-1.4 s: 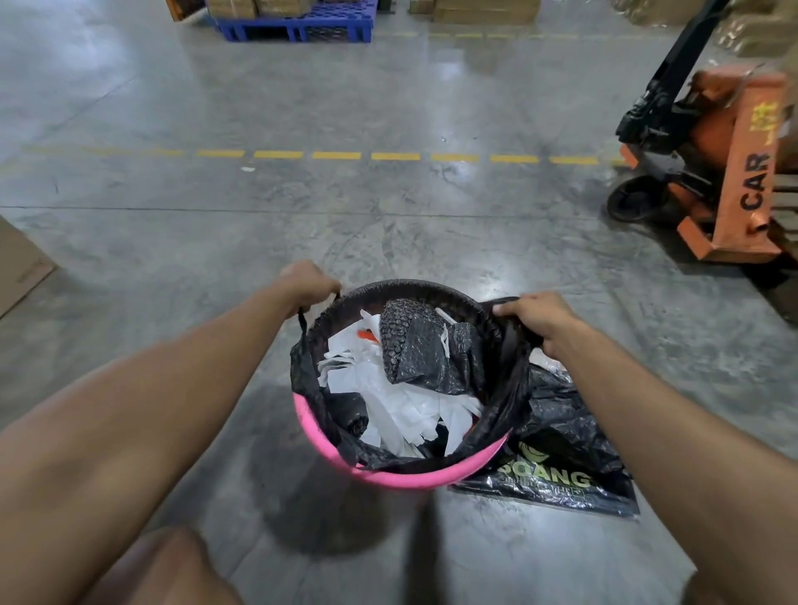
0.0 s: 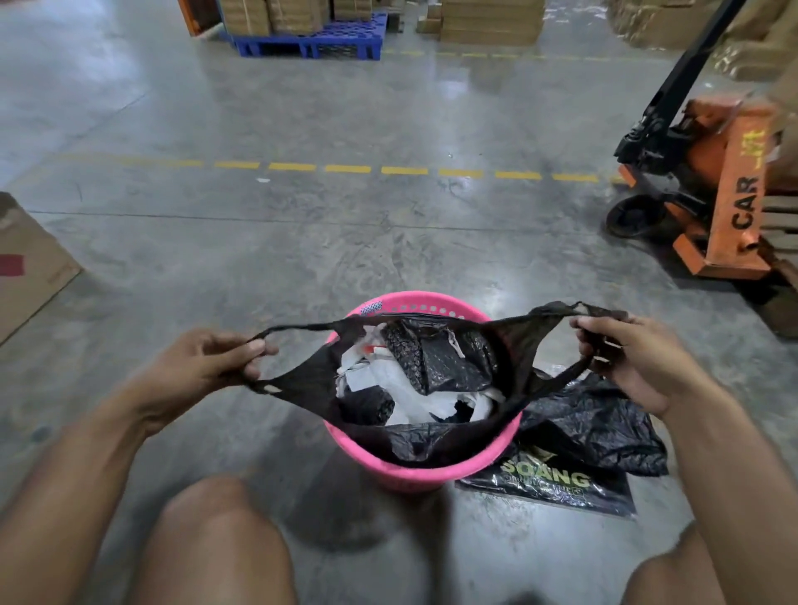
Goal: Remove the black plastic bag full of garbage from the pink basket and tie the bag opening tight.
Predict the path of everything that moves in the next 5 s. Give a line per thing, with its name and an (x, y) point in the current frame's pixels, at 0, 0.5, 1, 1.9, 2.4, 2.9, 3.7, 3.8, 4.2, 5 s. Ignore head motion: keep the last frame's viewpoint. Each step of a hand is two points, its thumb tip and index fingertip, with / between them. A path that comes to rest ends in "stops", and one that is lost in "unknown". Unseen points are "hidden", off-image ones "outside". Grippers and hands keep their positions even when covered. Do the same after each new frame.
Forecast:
black plastic bag full of garbage: (421, 384) (425, 384) (424, 404) (413, 407) (424, 412) (426, 409) (418, 401) (419, 403) (424, 408) (402, 413)
left hand: (260, 351)/(275, 352) (345, 292)/(344, 301) (460, 326)/(464, 352) (431, 303)/(442, 343) (445, 359)/(434, 358) (394, 360)/(390, 355) (378, 341)/(395, 360) (392, 334)/(398, 356) (431, 336)/(438, 358) (417, 340)/(432, 352)
right hand: (571, 322)/(565, 326) (529, 302)/(525, 298) (452, 312)/(454, 304) (432, 385)/(436, 381) (457, 318)/(431, 312) (443, 347)/(446, 340) (495, 359)/(494, 358) (493, 353)/(492, 350) (453, 316)/(442, 292) (413, 378)/(423, 380)

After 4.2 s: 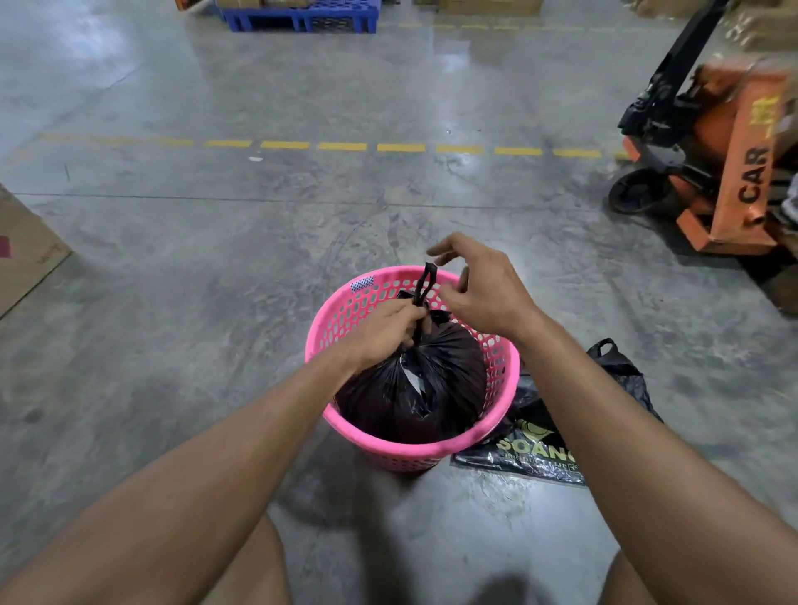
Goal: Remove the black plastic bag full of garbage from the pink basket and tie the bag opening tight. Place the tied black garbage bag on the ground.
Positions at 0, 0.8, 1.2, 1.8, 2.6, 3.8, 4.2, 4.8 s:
black plastic bag full of garbage: (414, 382) (392, 389) (387, 392) (409, 383) (467, 349) outside outside outside
left hand: (422, 308)/(428, 331) (407, 313)/(423, 326) (398, 303)/(420, 290) (387, 342)/(393, 326) (403, 296)/(403, 286) outside outside outside
right hand: (444, 286)/(432, 261) (404, 352)/(414, 354) (400, 351)/(416, 316) (455, 344)/(461, 332) (501, 319)/(505, 321) outside outside outside

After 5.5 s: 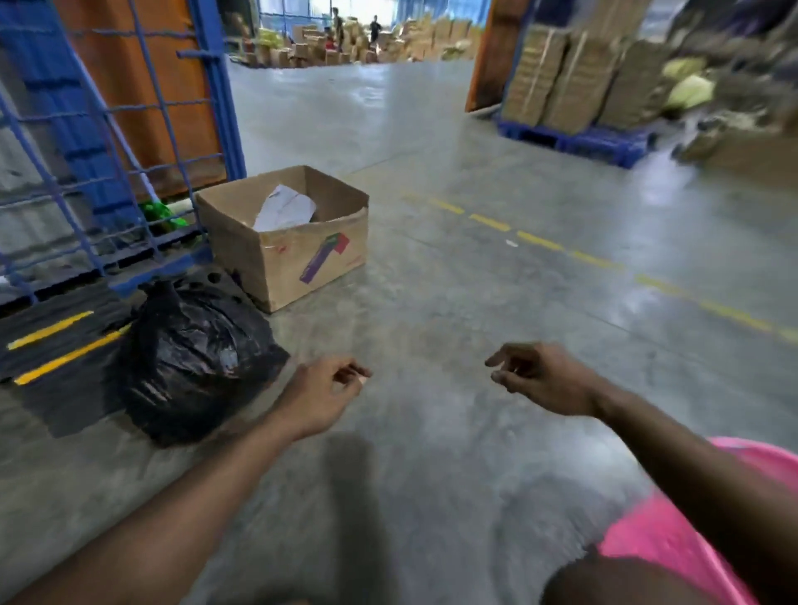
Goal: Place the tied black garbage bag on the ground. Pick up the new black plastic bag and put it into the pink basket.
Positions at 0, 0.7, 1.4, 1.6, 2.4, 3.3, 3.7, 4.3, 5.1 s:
pink plastic basket: (698, 524) outside outside outside outside stops
left hand: (367, 379)/(375, 379) outside outside outside outside outside outside outside (677, 495)/(712, 494)
right hand: (500, 379)/(495, 375) outside outside outside outside outside outside outside outside

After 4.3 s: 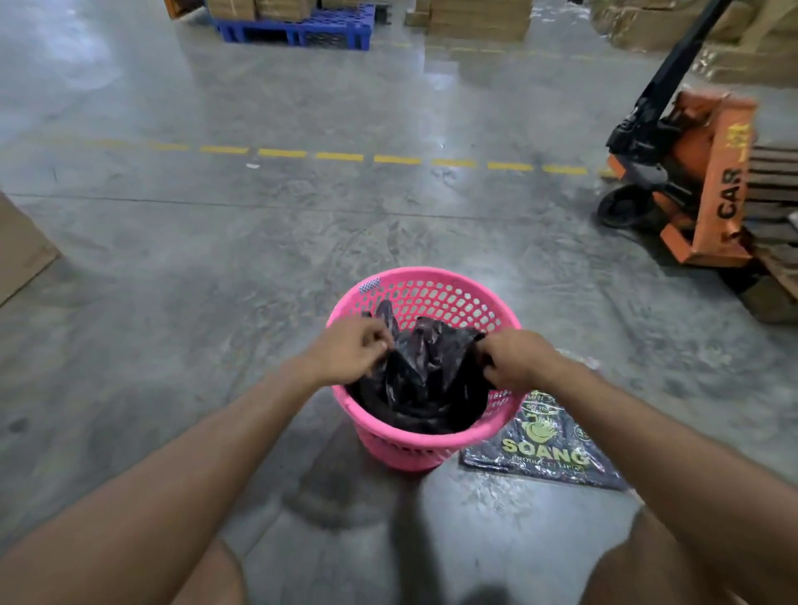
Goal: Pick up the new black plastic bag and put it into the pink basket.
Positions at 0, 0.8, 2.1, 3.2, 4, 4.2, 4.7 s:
left hand: (379, 346)/(391, 349) (292, 351)/(320, 334) (309, 295)/(293, 306) (367, 296)/(369, 309) (330, 337)/(346, 351) (340, 339)/(343, 348) (311, 325)/(324, 335)
right hand: (490, 368)/(486, 366) (549, 359)/(533, 322) (530, 298)/(546, 307) (460, 271)/(487, 283) (503, 326)/(499, 338) (502, 339)/(500, 346) (524, 323)/(515, 339)

